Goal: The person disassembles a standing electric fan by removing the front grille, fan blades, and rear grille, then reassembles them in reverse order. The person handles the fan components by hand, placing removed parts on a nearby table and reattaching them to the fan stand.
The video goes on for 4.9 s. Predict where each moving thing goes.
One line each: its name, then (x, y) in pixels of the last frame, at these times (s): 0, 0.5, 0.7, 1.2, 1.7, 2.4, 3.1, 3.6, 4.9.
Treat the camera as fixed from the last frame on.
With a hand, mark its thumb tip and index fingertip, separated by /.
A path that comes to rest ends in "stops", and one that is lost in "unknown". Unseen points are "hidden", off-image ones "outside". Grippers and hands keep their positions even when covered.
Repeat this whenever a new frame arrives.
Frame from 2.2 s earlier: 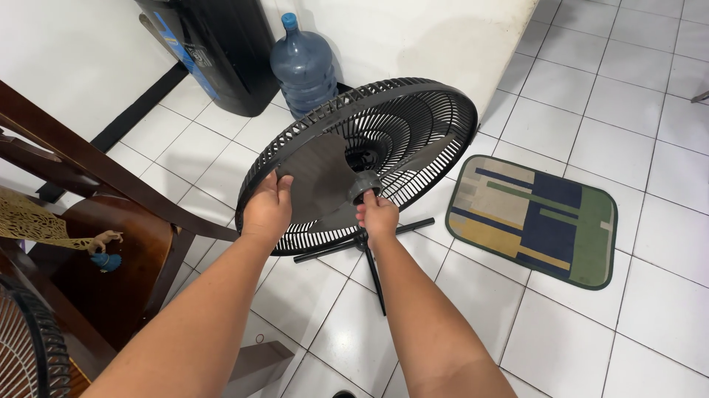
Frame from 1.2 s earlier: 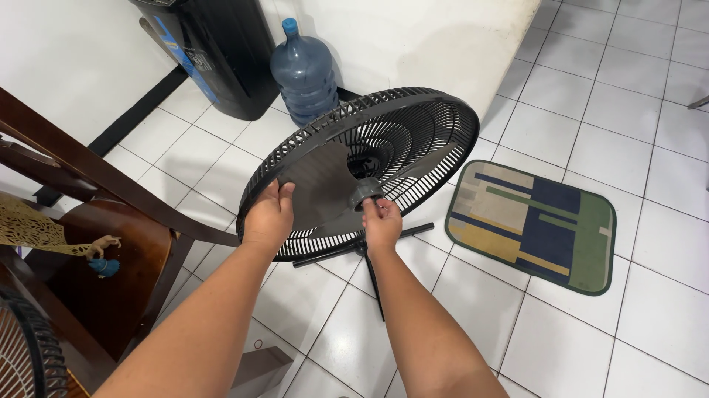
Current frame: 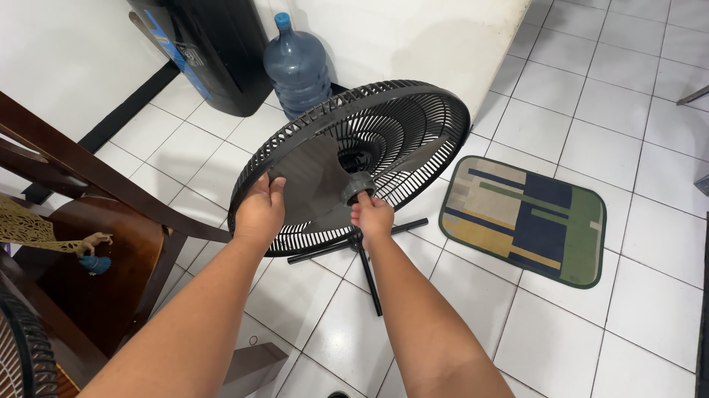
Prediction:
left hand: (280, 179)/(270, 169) (280, 180)/(273, 180) (281, 180)/(273, 181) (281, 180)/(272, 179) (281, 180)/(274, 183) stops
right hand: (361, 193)/(358, 201) (355, 197)/(367, 194) (363, 193)/(359, 201) (359, 190)/(359, 198) (353, 196)/(368, 189) (359, 194)/(366, 194) stops

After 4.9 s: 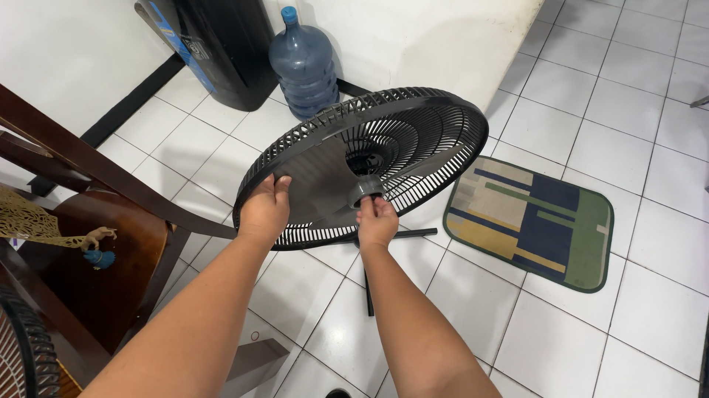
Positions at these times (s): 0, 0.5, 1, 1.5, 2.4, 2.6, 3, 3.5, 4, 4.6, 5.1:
small black blade cap: (369, 200) (370, 202) (364, 213) (361, 228) (298, 253) (95, 344) outside outside outside outside outside
gray three-blade fan propeller: (367, 188) (367, 189) (364, 197) (355, 196) (335, 242) stops
black standing fan with rear grille: (364, 163) (365, 163) (362, 166) (357, 172) (358, 200) stops
left hand: (286, 177)/(280, 187) (287, 178)/(281, 190) (286, 185)/(281, 197) (279, 206)/(272, 200) (267, 241)/(262, 229) (139, 313)/(157, 289) outside outside outside outside outside
right hand: (365, 197)/(372, 198) (361, 201)/(373, 199) (373, 218)/(364, 214) (377, 228)/(364, 210) (328, 225)/(305, 214) (189, 267)/(174, 263) outside outside outside outside outside

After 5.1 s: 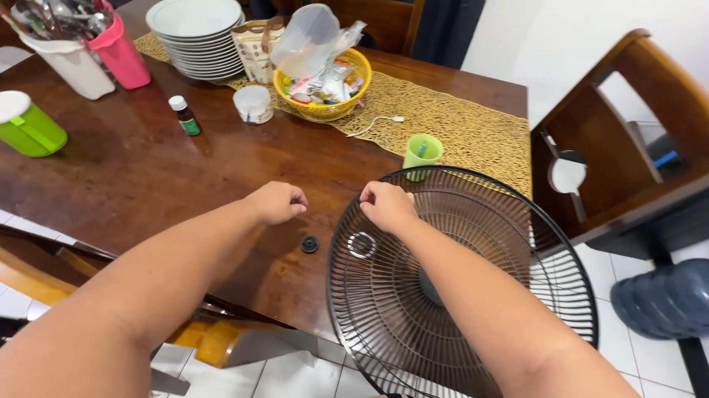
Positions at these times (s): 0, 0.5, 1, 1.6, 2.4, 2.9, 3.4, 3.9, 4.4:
gray three-blade fan propeller: outside outside outside outside outside outside outside (619, 325) (467, 247)
left hand: (302, 211)/(303, 206) (521, 262)/(521, 254) outside outside outside outside outside outside/(552, 383) (432, 302)/(436, 297)
right hand: (363, 207)/(366, 202) (575, 308)/(577, 303) outside outside outside outside outside (592, 356)/(642, 294) (454, 271)/(487, 226)

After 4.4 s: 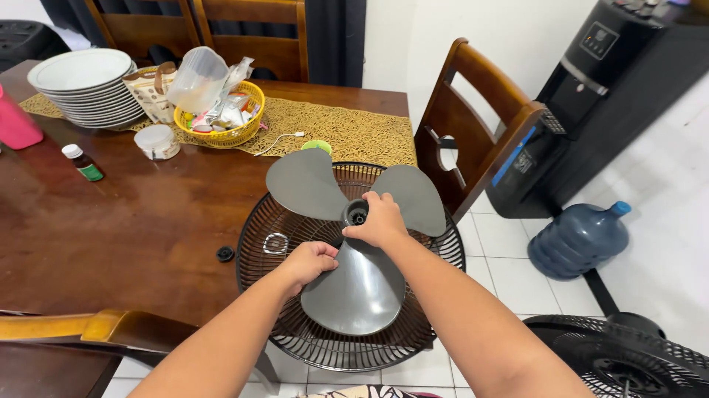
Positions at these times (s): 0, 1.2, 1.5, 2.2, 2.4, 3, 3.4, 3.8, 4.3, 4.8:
gray three-blade fan propeller: (357, 216) (334, 272) stops
black grille lock ring: (639, 388) (639, 388) (639, 388) (639, 388) (639, 388) (624, 394) stops
black standing fan with rear grille: (620, 370) (620, 370) (620, 370) (620, 370) (626, 386) (635, 395) stops
left hand: (336, 263)/(340, 259) (385, 256)/(389, 246) (494, 312)/(497, 303) (636, 378)/(664, 351) (634, 372)/(665, 351) (622, 356)/(663, 351) (620, 355)/(660, 352) stops
right hand: (346, 234)/(368, 197) (430, 272)/(437, 256) (542, 354)/(552, 340) outside outside (612, 385)/(606, 397) (614, 383)/(616, 396) (600, 383)/outside (612, 380)/(620, 396) (602, 382)/outside

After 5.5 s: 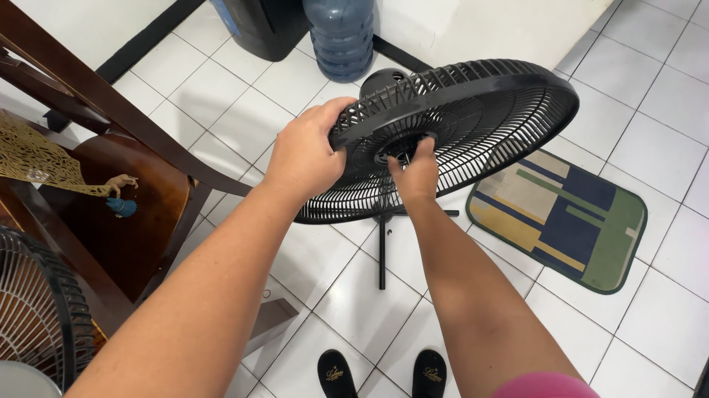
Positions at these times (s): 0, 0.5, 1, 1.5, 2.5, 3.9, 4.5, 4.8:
black grille lock ring: (407, 148) (413, 146) (412, 147) (413, 147) (411, 149) (426, 159) (445, 190) (466, 211)
black standing fan with rear grille: (405, 144) (409, 140) (408, 142) (409, 143) (410, 143) (415, 147) (405, 155) (403, 158)
left hand: (337, 149)/(354, 104) (333, 151)/(348, 105) (331, 150)/(347, 106) (330, 150)/(349, 106) (329, 151)/(347, 107) (329, 149)/(340, 108) (320, 171)/(320, 120) (323, 184)/(312, 125)
right hand: (393, 157)/(418, 147) (404, 143)/(418, 149) (402, 146)/(421, 147) (395, 153)/(426, 147) (394, 158)/(420, 148) (409, 165)/(436, 153) (449, 182)/(444, 168) (462, 193)/(455, 180)

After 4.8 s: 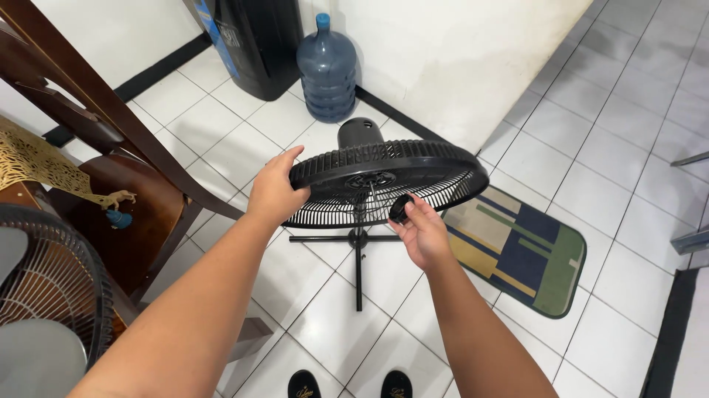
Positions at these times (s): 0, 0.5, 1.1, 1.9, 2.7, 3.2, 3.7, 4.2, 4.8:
black grille lock ring: (401, 208) (393, 218) (321, 213) outside outside outside outside outside hidden
left hand: (304, 190)/(299, 146) (313, 223)/(298, 178) (248, 261)/(222, 214) outside outside outside outside outside outside
right hand: (409, 204)/(406, 195) (406, 209)/(393, 206) (335, 197)/(318, 200) outside outside outside outside outside (22, 352)/(17, 313)

